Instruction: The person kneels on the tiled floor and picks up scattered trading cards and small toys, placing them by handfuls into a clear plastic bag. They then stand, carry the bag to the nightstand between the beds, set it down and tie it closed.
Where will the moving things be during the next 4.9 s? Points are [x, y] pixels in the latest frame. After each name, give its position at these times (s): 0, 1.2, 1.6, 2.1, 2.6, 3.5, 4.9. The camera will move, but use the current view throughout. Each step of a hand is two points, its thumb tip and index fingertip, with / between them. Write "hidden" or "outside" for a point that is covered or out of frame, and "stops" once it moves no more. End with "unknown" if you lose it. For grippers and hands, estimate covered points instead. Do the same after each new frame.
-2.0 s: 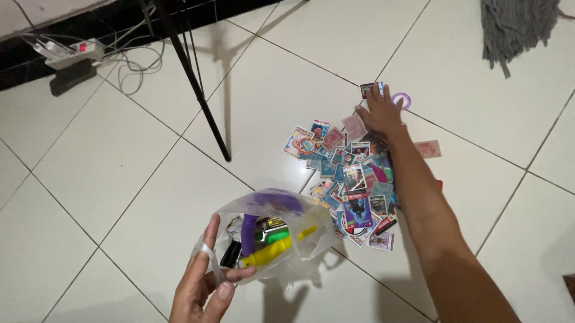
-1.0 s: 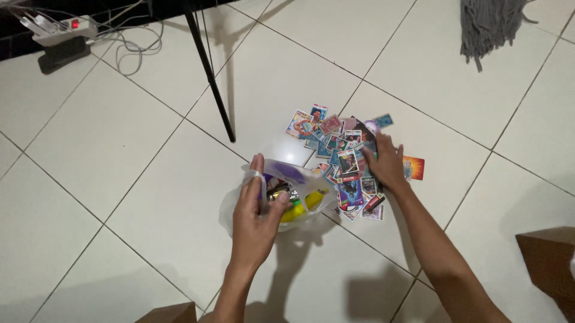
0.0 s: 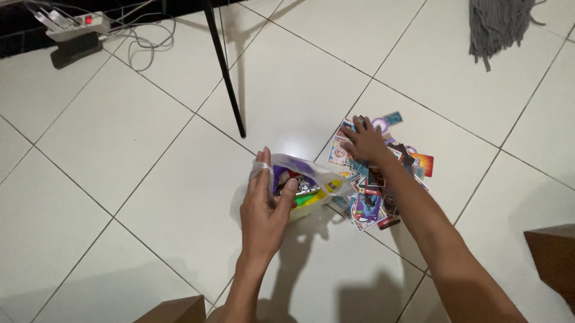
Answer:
clear plastic bag of toys: [296, 190] [303, 191] [302, 183] [306, 179] [307, 178] [303, 178] [287, 181]
pile of colorful trading cards: [376, 175] [381, 180] [372, 180] [371, 180] [367, 183] [397, 182] [366, 182]
left hand: [292, 179]/[266, 150] [304, 169]/[272, 138] [293, 161]/[284, 138] [294, 153]/[304, 148] [294, 151]/[301, 150] [286, 148]/[295, 141] [257, 152]/[273, 130]
right hand: [342, 144]/[343, 125] [367, 209]/[362, 171] [375, 181]/[400, 143] [365, 182]/[398, 151] [368, 187]/[385, 164] [421, 185]/[429, 176] [286, 185]/[286, 164]

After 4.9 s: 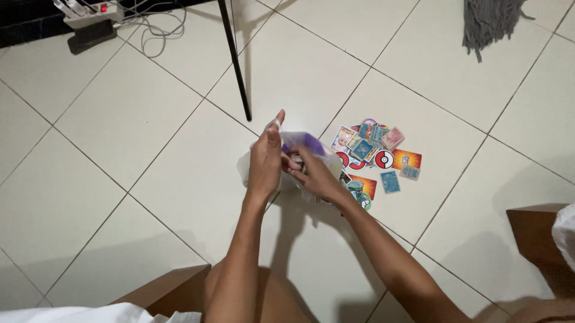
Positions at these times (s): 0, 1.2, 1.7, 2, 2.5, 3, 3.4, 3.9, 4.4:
clear plastic bag of toys: [295, 160] [271, 154] stops
pile of colorful trading cards: [370, 160] [370, 171] [372, 170] [370, 170] [361, 176] [361, 182] [357, 186] [352, 191] [366, 180]
left hand: [269, 129]/[281, 113] [229, 130]/[236, 112] [235, 129]/[242, 114] [236, 128]/[243, 113] [240, 127]/[245, 112] [242, 128]/[246, 111] [244, 127]/[246, 109] [244, 126]/[252, 111] [233, 124]/[246, 112]
right hand: [292, 169]/[291, 149] [343, 172]/[346, 151] [354, 170]/[356, 150] [349, 183]/[352, 144] [358, 185]/[388, 155] [353, 193]/[353, 153] [362, 197]/[353, 154] [354, 193]/[363, 169] [377, 170]/[377, 160]

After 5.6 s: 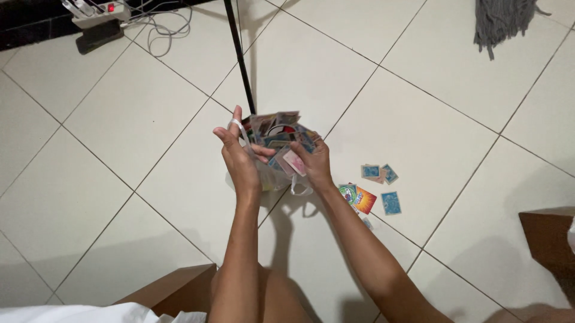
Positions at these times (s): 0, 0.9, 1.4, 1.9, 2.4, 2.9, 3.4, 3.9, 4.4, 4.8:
clear plastic bag of toys: [275, 161] [281, 156] [290, 153] stops
pile of colorful trading cards: [280, 142] [356, 197] [366, 198] [371, 187] [370, 185] [369, 185] [364, 181] [361, 180] [363, 180] [341, 142]
left hand: [216, 131]/[238, 107] [229, 126]/[253, 110] [241, 121]/[261, 106] [244, 119]/[261, 107] [251, 119]/[265, 105] [253, 119]/[266, 107] stops
right hand: [293, 143]/[295, 132] [358, 146]/[362, 140] [343, 208]/[345, 186] [356, 228]/[376, 194] [366, 211]/[388, 192] [377, 201]/[384, 200] [353, 194]/[377, 177] [353, 191]/[374, 184] [362, 188]/[371, 175] [336, 148]/[345, 134]

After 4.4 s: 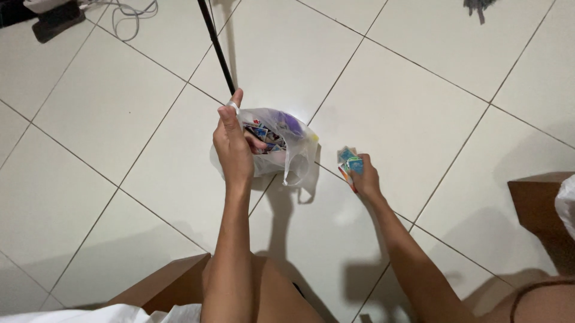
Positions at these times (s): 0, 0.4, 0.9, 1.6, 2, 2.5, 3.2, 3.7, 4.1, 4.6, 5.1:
clear plastic bag of toys: [273, 144] [268, 142] [268, 141] [299, 147] [426, 158] outside hidden hidden hidden hidden outside
pile of colorful trading cards: [350, 164] [323, 128] [262, 138] hidden hidden hidden hidden hidden hidden hidden hidden
left hand: [223, 111]/[241, 95] [222, 111]/[244, 98] [218, 115]/[239, 96] [232, 131]/[247, 139] [330, 172]/[324, 203] outside unknown
right hand: [351, 172]/[359, 158] [320, 134]/[329, 119] [281, 152]/[286, 144] [374, 128]/[368, 131] [519, 109]/[516, 138] outside unknown

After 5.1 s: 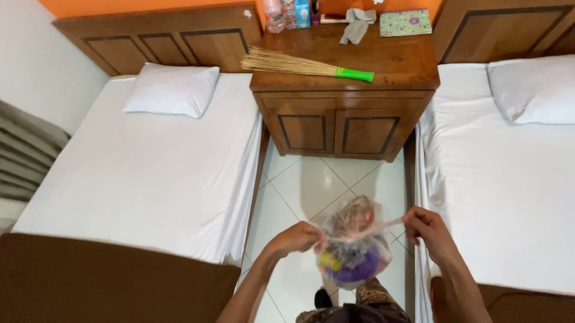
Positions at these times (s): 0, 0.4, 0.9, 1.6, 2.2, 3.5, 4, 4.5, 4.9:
clear plastic bag of toys: [352, 247] [363, 201] [362, 201] [378, 182] [397, 167] [368, 134] [368, 134] hidden hidden
left hand: [322, 238]/[324, 245] [357, 203]/[366, 204] [362, 187]/[364, 183] [406, 172]/[406, 172] [325, 186]/[322, 178] [334, 229]/[335, 217] unknown
right hand: [408, 214]/[410, 224] [377, 212]/[376, 214] [364, 175]/[360, 173] [391, 186]/[393, 179] [409, 157]/[408, 148] [359, 154]/[360, 138] [302, 179]/[295, 173] [243, 302]/[232, 302] outside

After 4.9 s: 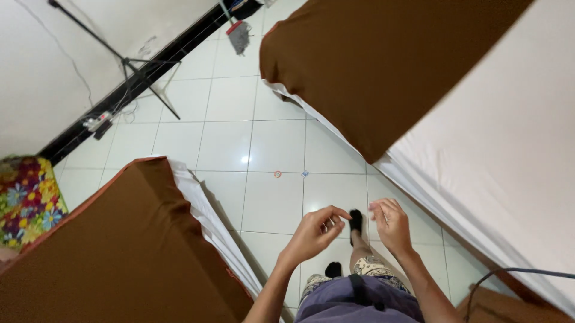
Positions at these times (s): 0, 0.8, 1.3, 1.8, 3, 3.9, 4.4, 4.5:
small blue and white card: [305, 173] [305, 173] [305, 173] [305, 173] [276, 187] [303, 203] [371, 213] [378, 223]
left hand: [343, 224]/[348, 218] [318, 228]/[302, 212] [289, 211]/[279, 196] [285, 210]/[273, 196] [290, 210]/[284, 200] [289, 218]/[285, 206] [321, 230]/[329, 216] [328, 230]/[337, 216]
right hand: [371, 205]/[371, 211] [349, 173]/[347, 161] [335, 191]/[334, 184] [318, 206]/[318, 197] [283, 192]/[282, 188] [308, 210]/[313, 209] [372, 219]/[375, 223] [378, 228]/[381, 232]

